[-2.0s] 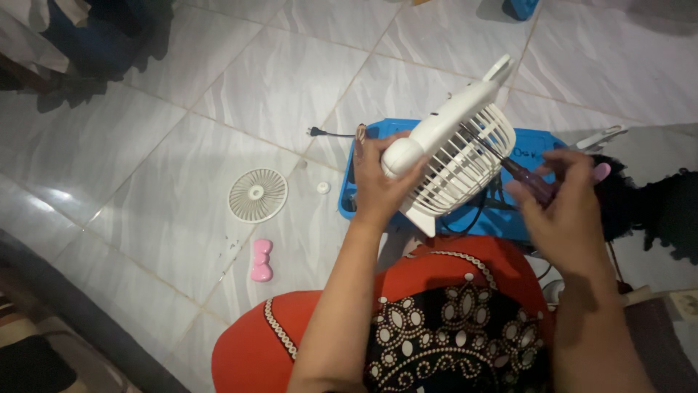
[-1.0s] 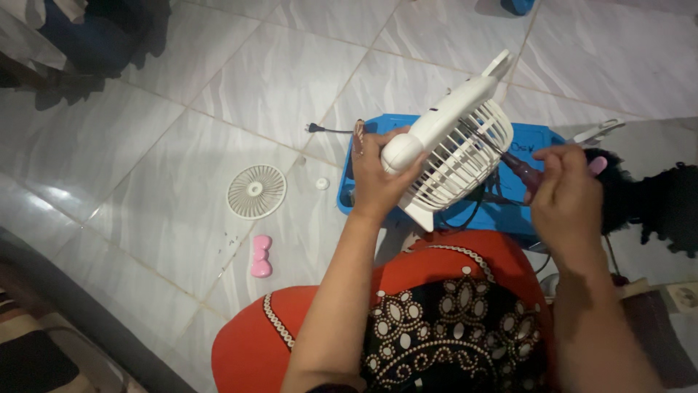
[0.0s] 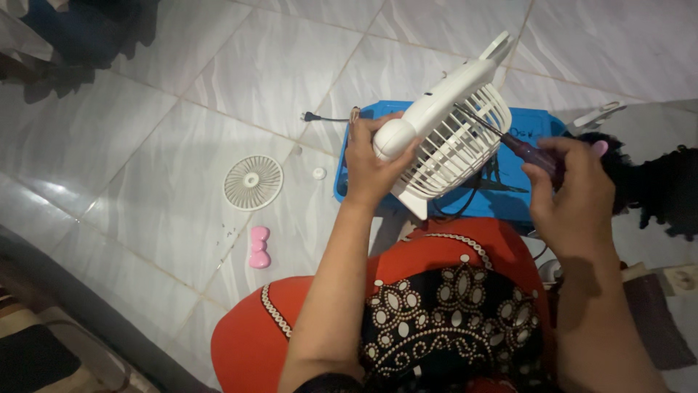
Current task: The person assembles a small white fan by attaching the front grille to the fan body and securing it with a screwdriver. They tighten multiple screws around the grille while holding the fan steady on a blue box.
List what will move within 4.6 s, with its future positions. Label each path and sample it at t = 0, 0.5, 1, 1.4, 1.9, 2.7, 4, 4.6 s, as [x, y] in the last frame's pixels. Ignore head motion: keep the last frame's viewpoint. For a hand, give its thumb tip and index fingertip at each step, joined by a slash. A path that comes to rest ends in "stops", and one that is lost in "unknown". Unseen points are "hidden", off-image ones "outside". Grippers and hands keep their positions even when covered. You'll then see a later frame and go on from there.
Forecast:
small white fan: [445, 133] [443, 134] [446, 138] [446, 136] [444, 137] [445, 137] [427, 125] [375, 114]
purple-handled screwdriver: [513, 143] [511, 145] [512, 147] [514, 143] [512, 144] [512, 147] [545, 146] [535, 139]
left hand: [416, 141]/[386, 126] [414, 141]/[383, 123] [418, 145]/[388, 129] [417, 144]/[385, 129] [415, 145]/[386, 126] [415, 144]/[385, 126] [376, 103]/[348, 92] [307, 107]/[290, 109]
right hand: [531, 165]/[548, 144] [520, 169]/[549, 146] [534, 157]/[555, 138] [537, 160]/[567, 142] [520, 167]/[559, 150] [535, 165]/[557, 149] [547, 166]/[556, 164] [506, 152]/[518, 145]

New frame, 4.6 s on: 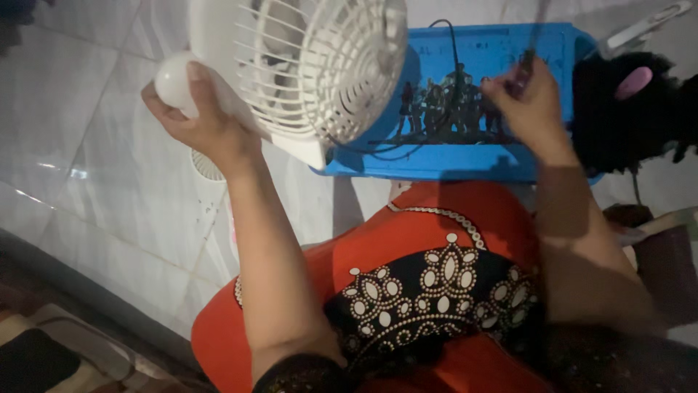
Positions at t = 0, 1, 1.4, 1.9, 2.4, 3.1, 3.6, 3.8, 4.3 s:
small white fan: [300, 60] [340, 123] [342, 138] [347, 137] [347, 138] [352, 132] [341, 137] stops
purple-handled screwdriver: [529, 60] outside [240, 1] [244, 23] [243, 26] [285, 21] [293, 51] [281, 61] [264, 70]
left hand: [192, 67]/[175, 71] [248, 119]/[242, 122] [259, 120]/[259, 123] [264, 119]/[265, 126] [262, 121]/[264, 131] [260, 124]/[259, 132] [256, 126]/[253, 134] stops
right hand: [490, 84]/[506, 72] [363, 38]/outside [272, 68]/[270, 33] [281, 78]/[274, 48] [280, 82]/[272, 52] [311, 44]/[304, 5] [311, 40]/[324, 3] [297, 51]/[304, 15] [285, 66]/[263, 23]

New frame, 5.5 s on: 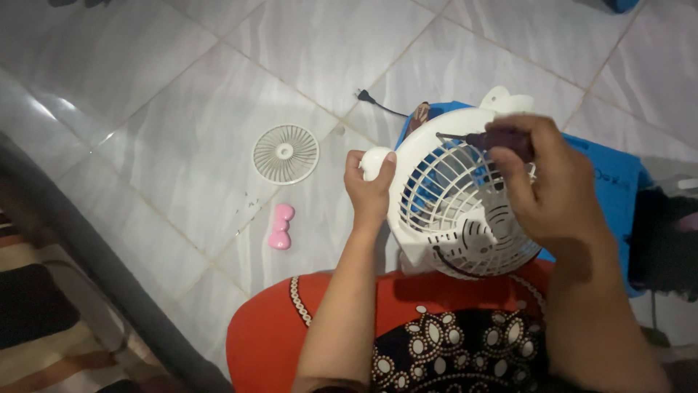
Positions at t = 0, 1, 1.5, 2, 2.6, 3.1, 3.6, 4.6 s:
purple-handled screwdriver: [483, 140] [491, 137] [487, 138] [485, 146] [487, 146] [500, 154] [502, 157] [500, 150]
left hand: [391, 156]/[377, 160] [396, 155]/[380, 159] [397, 155]/[381, 159] [398, 156]/[381, 160] [402, 155]/[384, 159] [409, 157]/[388, 159] stops
right hand: [492, 154]/[498, 133] [488, 140]/[521, 130] [500, 141]/[523, 130] [502, 159]/[506, 134] [494, 160]/[497, 139] [508, 150]/[521, 138] [513, 150]/[547, 148] [504, 133]/[518, 131]

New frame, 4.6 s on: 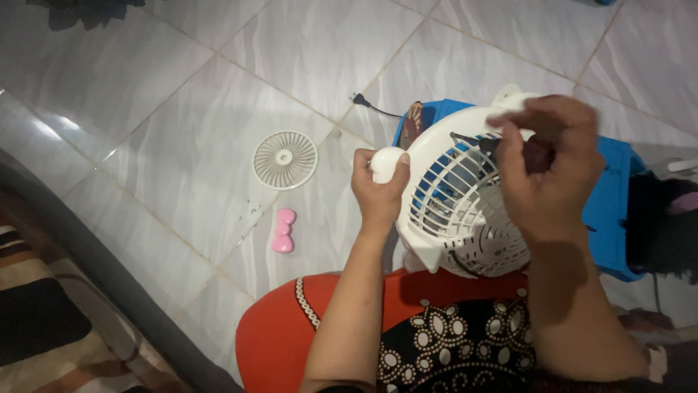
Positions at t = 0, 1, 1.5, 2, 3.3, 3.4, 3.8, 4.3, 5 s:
small white fan: [468, 190] [468, 190] [468, 189] [475, 192] [488, 198] stops
purple-handled screwdriver: [493, 145] [497, 142] [493, 150] [510, 157] [540, 178] [546, 172] stops
left hand: [405, 157]/[385, 159] [402, 158]/[383, 162] [402, 159]/[381, 162] [414, 160]/[392, 164] [431, 167]/[404, 165] stops
right hand: [496, 128]/[510, 126] [510, 161]/[519, 133] [497, 147]/[525, 164] [514, 182]/[542, 158] [568, 212]/[566, 184] [577, 206]/[577, 180] [567, 192]/[577, 160] [567, 193]/[579, 164] [568, 192]/[588, 155]

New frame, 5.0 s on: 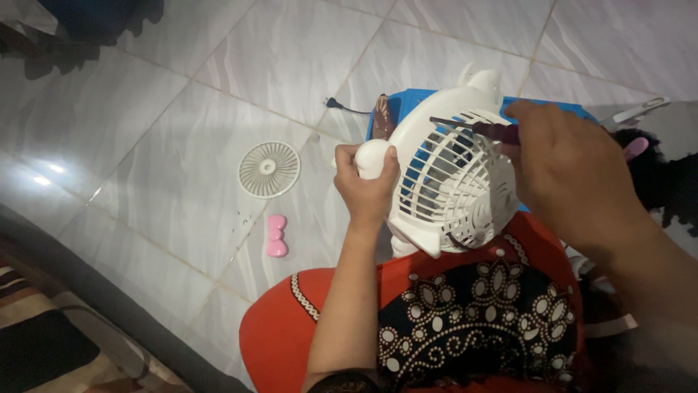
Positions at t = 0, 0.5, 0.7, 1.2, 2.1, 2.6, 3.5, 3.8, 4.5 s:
small white fan: [447, 169] [448, 169] [447, 169] [447, 169] [447, 169] [446, 170] [435, 174] [485, 161] [506, 126]
purple-handled screwdriver: [484, 130] [481, 132] [483, 131] [484, 130] [481, 137] [482, 134] [531, 100] [599, 77] [628, 53]
left hand: [395, 149]/[370, 152] [393, 149]/[367, 152] [395, 149]/[369, 152] [394, 148]/[369, 152] [393, 148]/[368, 152] [393, 150]/[369, 152] [360, 157]/[344, 153] [468, 185]/[433, 153] [462, 148]/[439, 112]
right hand: [505, 150]/[513, 114] [510, 154]/[506, 117] [499, 154]/[510, 115] [502, 151]/[514, 106] [500, 165]/[499, 121] [492, 148]/[513, 107] [508, 127]/[510, 128] [590, 96]/[561, 87] [624, 42]/[598, 56]

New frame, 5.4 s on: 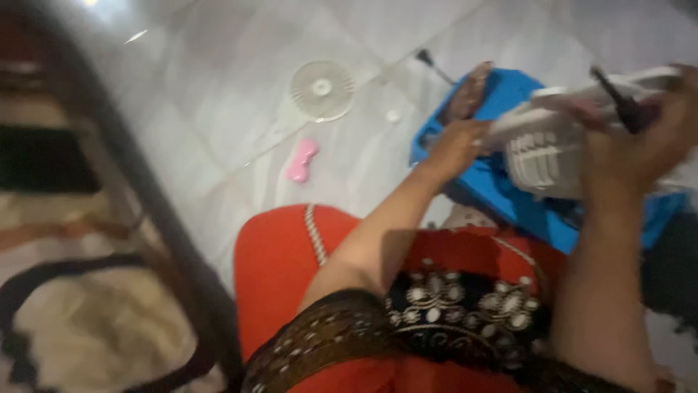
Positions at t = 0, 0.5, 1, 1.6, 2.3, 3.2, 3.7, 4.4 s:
small white fan: [567, 136] [616, 132] stops
purple-handled screwdriver: [624, 106] [440, 156] [440, 163] [466, 182] [496, 196] [489, 197] [490, 197] [501, 198]
tiny metal screw: hidden hidden [279, 150] [400, 104] [456, 149] [454, 155] [455, 155] [479, 159]
left hand: [482, 148]/[496, 127] [337, 148]/[331, 137] [285, 160]/[285, 162] [392, 110]/[396, 103] [448, 148]/[454, 144] [448, 151]/[453, 149] [449, 153]/[454, 150] [479, 157]/[476, 143]
right hand: [585, 121]/[646, 96] [434, 164]/[452, 161] [437, 176]/[449, 172] [466, 194]/[473, 189] [496, 210]/[501, 200] [489, 209]/[495, 199] [491, 208]/[496, 198] [505, 211]/[509, 206]

